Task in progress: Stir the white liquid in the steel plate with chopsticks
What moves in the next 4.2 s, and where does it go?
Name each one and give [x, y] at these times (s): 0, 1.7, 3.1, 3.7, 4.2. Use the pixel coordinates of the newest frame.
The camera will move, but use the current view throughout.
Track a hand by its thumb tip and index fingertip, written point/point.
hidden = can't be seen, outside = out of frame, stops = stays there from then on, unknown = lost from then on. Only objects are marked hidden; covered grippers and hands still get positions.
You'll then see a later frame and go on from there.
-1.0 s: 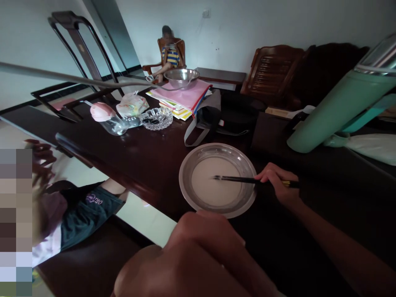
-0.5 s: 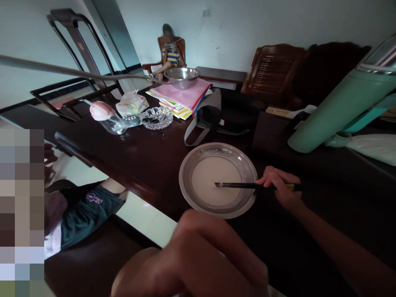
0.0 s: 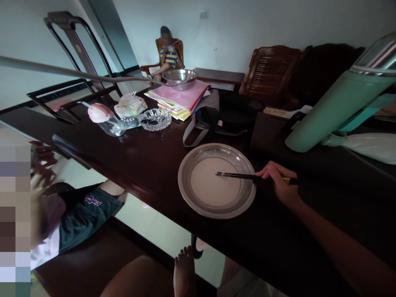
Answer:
pair of black chopsticks with gold bands: [254, 177] [252, 183] [249, 188] [253, 187] [250, 180]
right hand: [266, 169]/[263, 183] [263, 174]/[261, 187] [260, 176]/[258, 189] [263, 173]/[262, 188] [261, 173]/[260, 186]

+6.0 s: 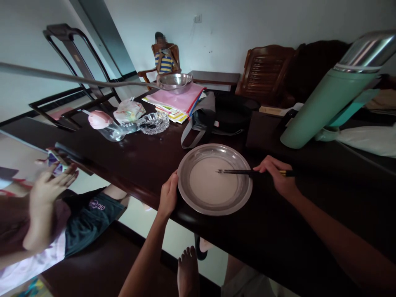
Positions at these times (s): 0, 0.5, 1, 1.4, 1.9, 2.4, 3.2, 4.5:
pair of black chopsticks with gold bands: [254, 172] [247, 186] [248, 175] [253, 177] [242, 185] [251, 174] [250, 184] [253, 182]
right hand: [261, 164]/[260, 177] [256, 172]/[257, 185] [256, 169]/[255, 181] [261, 165]/[260, 180] [252, 174]/[252, 185] [260, 165]/[259, 179] [258, 170]/[257, 184] [260, 168]/[260, 182]

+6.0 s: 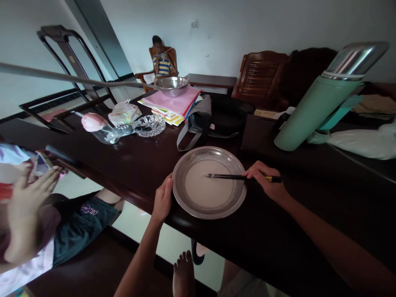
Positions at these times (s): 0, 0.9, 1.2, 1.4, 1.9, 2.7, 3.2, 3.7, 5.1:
pair of black chopsticks with gold bands: [243, 177] [238, 183] [237, 187] [249, 183] [243, 177] [248, 184] [242, 176] [248, 184] [238, 185]

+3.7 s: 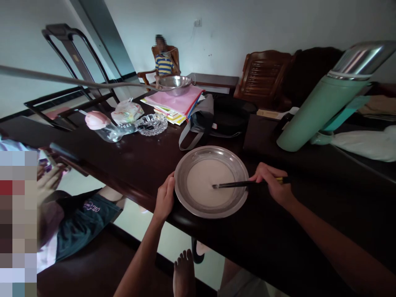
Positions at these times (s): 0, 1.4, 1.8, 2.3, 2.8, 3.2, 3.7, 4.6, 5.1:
pair of black chopsticks with gold bands: [250, 183] [239, 183] [241, 179] [250, 182] [242, 177] [248, 176] [240, 185] [246, 185] [245, 177]
right hand: [256, 168]/[256, 183] [249, 175]/[248, 185] [251, 172]/[249, 183] [256, 168]/[255, 182] [251, 171]/[250, 182] [256, 167]/[254, 180] [250, 175]/[250, 186] [254, 171]/[253, 184] [253, 171]/[252, 182]

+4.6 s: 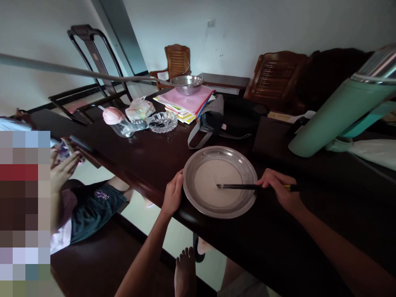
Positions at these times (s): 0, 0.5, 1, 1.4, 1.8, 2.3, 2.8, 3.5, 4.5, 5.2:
pair of black chopsticks with gold bands: [256, 187] [254, 179] [253, 189] [251, 186] [255, 182] [250, 191] [259, 182] [259, 186] [259, 185] [250, 189]

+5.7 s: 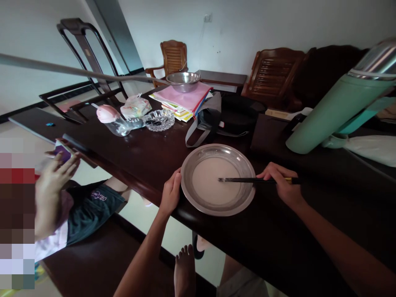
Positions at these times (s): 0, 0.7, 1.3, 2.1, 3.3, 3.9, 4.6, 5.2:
pair of black chopsticks with gold bands: [257, 180] [256, 183] [258, 181] [249, 176] [248, 184] [252, 185] [246, 183] [249, 186]
right hand: [264, 169]/[262, 182] [261, 171]/[260, 183] [264, 168]/[263, 183] [259, 171]/[257, 181] [258, 175]/[257, 186] [262, 173]/[259, 186] [257, 175]/[255, 186] [260, 175]/[257, 187]

